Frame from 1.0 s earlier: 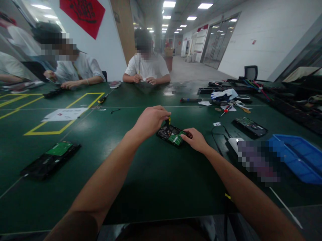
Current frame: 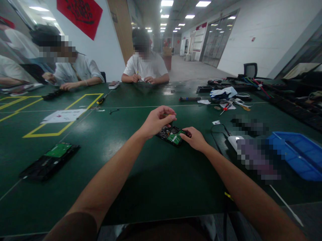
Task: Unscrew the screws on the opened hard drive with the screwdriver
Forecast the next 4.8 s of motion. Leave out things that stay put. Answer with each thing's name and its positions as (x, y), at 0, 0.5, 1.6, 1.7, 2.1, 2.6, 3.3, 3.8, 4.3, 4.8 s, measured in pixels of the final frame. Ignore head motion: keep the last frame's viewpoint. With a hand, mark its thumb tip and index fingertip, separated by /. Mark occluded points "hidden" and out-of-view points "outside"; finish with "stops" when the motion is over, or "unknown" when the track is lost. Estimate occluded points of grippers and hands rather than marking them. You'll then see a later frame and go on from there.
left hand: (175, 117)/(174, 114) (171, 114)/(170, 115) (167, 113)/(171, 114) (169, 112)/(171, 115) (172, 114)/(176, 114) (171, 115)/(171, 114) stops

